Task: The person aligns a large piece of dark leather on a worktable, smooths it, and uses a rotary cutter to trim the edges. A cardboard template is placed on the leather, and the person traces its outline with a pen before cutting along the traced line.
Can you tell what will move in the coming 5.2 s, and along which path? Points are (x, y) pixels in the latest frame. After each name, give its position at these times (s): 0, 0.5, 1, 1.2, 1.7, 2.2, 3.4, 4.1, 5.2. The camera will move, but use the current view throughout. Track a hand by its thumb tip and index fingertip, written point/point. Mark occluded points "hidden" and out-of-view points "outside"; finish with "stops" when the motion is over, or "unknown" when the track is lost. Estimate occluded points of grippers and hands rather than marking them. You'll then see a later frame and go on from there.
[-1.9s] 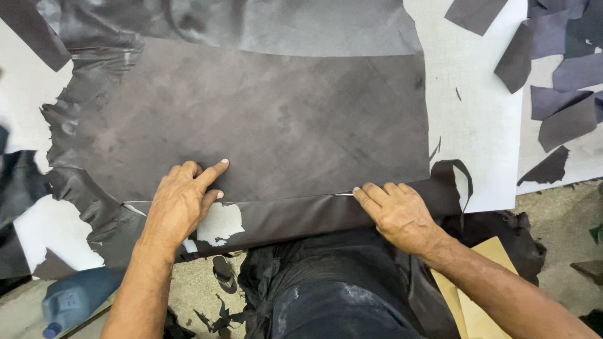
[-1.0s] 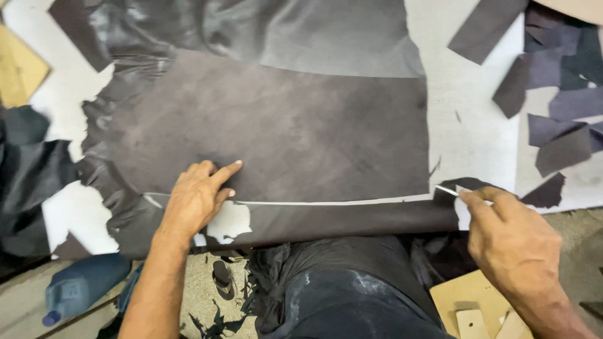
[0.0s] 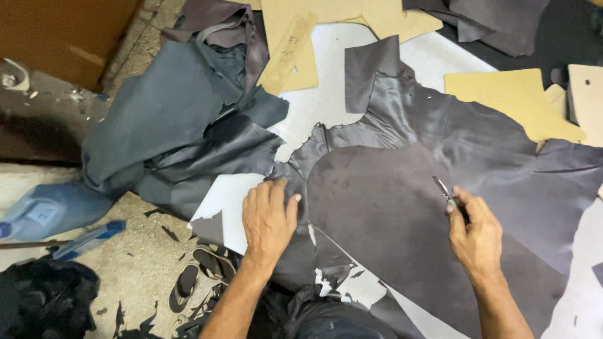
slim metal cutting knife: (447, 194) (371, 156) (357, 153) (356, 153) (386, 158) (419, 155) (521, 153) (500, 156) (433, 157)
large glossy dark leather hide: (499, 165) (499, 165) (499, 165) (499, 165) (499, 165) (499, 165) (474, 168) (463, 169) (484, 165)
left hand: (301, 200)/(288, 180) (368, 200)/(354, 160) (370, 204)/(355, 161) (369, 202)/(354, 161) (369, 203)/(356, 160) (372, 203)/(358, 162) (429, 216)/(429, 171) (416, 218)/(418, 165) (417, 216)/(417, 160)
right hand: (453, 205)/(456, 190) (394, 166)/(378, 152) (381, 171)/(363, 147) (377, 174)/(362, 148) (406, 182)/(392, 152) (442, 164)/(425, 145) (513, 157)/(527, 154) (494, 159)/(511, 154) (444, 171)/(440, 158)

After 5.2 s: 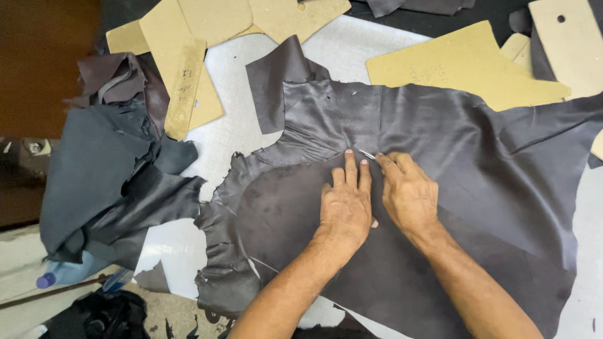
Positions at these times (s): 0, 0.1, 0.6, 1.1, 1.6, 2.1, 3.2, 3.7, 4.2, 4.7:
slim metal cutting knife: (372, 156) (366, 152) (410, 185) (410, 190) (454, 223) (489, 244) (593, 298) (527, 283) (351, 223) (269, 170)
large glossy dark leather hide: (443, 146) (443, 146) (443, 146) (443, 146) (443, 146) (443, 146) (443, 146) (443, 146) (415, 141) (379, 136)
left hand: (373, 224)/(361, 160) (372, 223)/(360, 159) (370, 224)/(360, 158) (405, 243)/(404, 192) (402, 245)/(401, 194) (401, 246)/(399, 194) (487, 315)/(504, 268) (430, 275)/(434, 248) (234, 200)/(214, 197) (226, 194)/(213, 200)
right hand: (388, 170)/(380, 156) (381, 168)/(373, 152) (428, 202)/(416, 182) (422, 216)/(414, 185) (469, 251)/(463, 222) (507, 271)/(501, 244) outside/(596, 289) (511, 281)/(516, 269) (361, 234)/(358, 220) (299, 167)/(269, 160)

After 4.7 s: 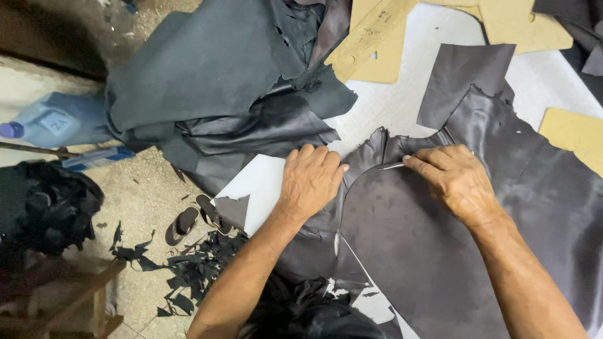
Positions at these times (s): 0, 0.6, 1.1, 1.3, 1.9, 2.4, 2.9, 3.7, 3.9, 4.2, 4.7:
slim metal cutting knife: (398, 166) (437, 148) (400, 166) (386, 170) (402, 166) (431, 166) (369, 201) (364, 201) (364, 200) (358, 201) (368, 201)
large glossy dark leather hide: (556, 202) (555, 189) (543, 186) (537, 185) (532, 183) (546, 192) (542, 202) (535, 210) (536, 209) (533, 210) (529, 205)
left hand: (347, 168)/(332, 168) (374, 161)/(358, 148) (368, 153)/(359, 157) (372, 154)/(356, 156) (372, 155)/(355, 157) (371, 154)/(356, 156) (367, 153)/(357, 152) (372, 156)/(359, 156) (369, 155)/(359, 155) stops
right hand: (434, 180)/(410, 158) (458, 154)/(450, 144) (432, 182)/(411, 158) (417, 182)/(396, 161) (431, 184)/(412, 158) (458, 185)/(443, 162) (365, 210)/(376, 195) (360, 201)/(374, 187) (358, 202)/(372, 189) (353, 201)/(369, 187) (361, 200)/(372, 188)

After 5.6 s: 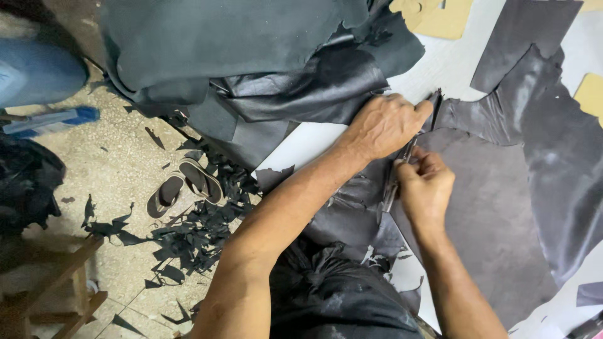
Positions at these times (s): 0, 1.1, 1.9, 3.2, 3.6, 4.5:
slim metal cutting knife: (400, 169) (386, 197) (517, 316) hidden hidden (488, 267)
matte brown leather sleeve panel: (481, 231) (481, 231) (472, 236) (475, 290) (471, 289) (494, 295)
large glossy dark leather hide: (565, 160) (560, 160) (530, 182) (530, 182) (530, 182) (518, 199)
left hand: (414, 117)/(414, 112) (408, 113)/(408, 112) (409, 167)/(418, 150) (391, 207)/(393, 185) (421, 230)/(433, 208) (579, 195)/(599, 168)
right hand: (403, 160)/(407, 151) (382, 204)/(389, 188) (494, 295)/(515, 317) (500, 338)/outside (487, 323)/(493, 328) (494, 259)/(509, 252)

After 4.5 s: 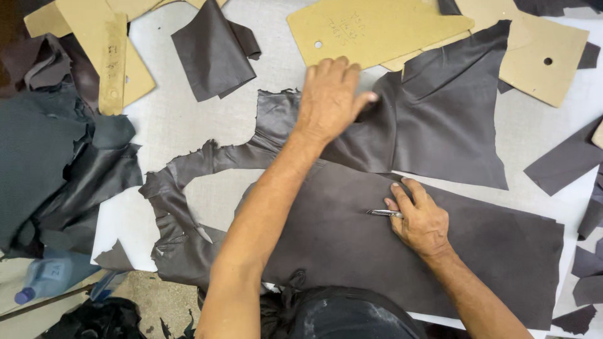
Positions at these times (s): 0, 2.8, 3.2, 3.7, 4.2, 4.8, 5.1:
slim metal cutting knife: (386, 213) hidden outside hidden hidden hidden hidden
large glossy dark leather hide: (400, 122) (159, 75) stops
glossy dark leather sleeve panel: hidden (367, 205) (304, 183) (344, 143) (376, 196) stops
large cardboard sleeve template with white tape: hidden hidden (408, 230) (392, 221) (374, 212) (376, 209) (345, 216)
left hand: (376, 95)/(357, 64) (248, 166)/(232, 160) (249, 157)/(241, 154) (233, 195)/(213, 180) (273, 213)/(254, 180) (292, 201)/(273, 167) (290, 203)/(273, 163)

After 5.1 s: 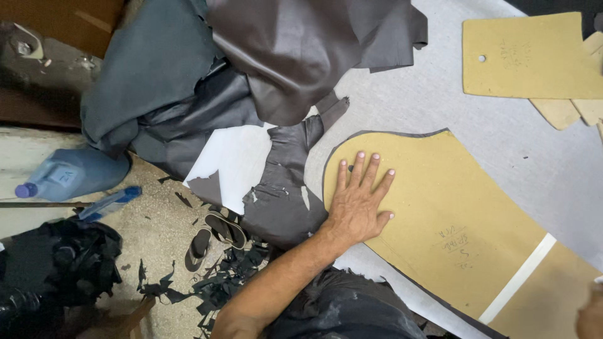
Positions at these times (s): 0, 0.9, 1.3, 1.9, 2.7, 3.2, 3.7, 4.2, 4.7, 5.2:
slim metal cutting knife: hidden (346, 144) (369, 97) (531, 286) (549, 305) (571, 296) (456, 152) (337, 165) (389, 133) (484, 135)
left hand: (392, 214)/(391, 169) (393, 221)/(390, 177) (397, 225)/(390, 180) (403, 212)/(395, 161) (408, 209)/(398, 163) (408, 210)/(399, 164) (409, 209)/(399, 164) (408, 212)/(399, 173) (410, 211)/(401, 162) (413, 211)/(412, 158)
right hand: (568, 280)/(584, 276) (356, 146)/(357, 136) (363, 107)/(367, 105) (518, 273)/(536, 271) (529, 283)/(553, 278) (552, 282)/(578, 285) (470, 166)/(465, 147) (367, 163)/(340, 154) (423, 141)/(397, 126) (503, 149)/(495, 139)

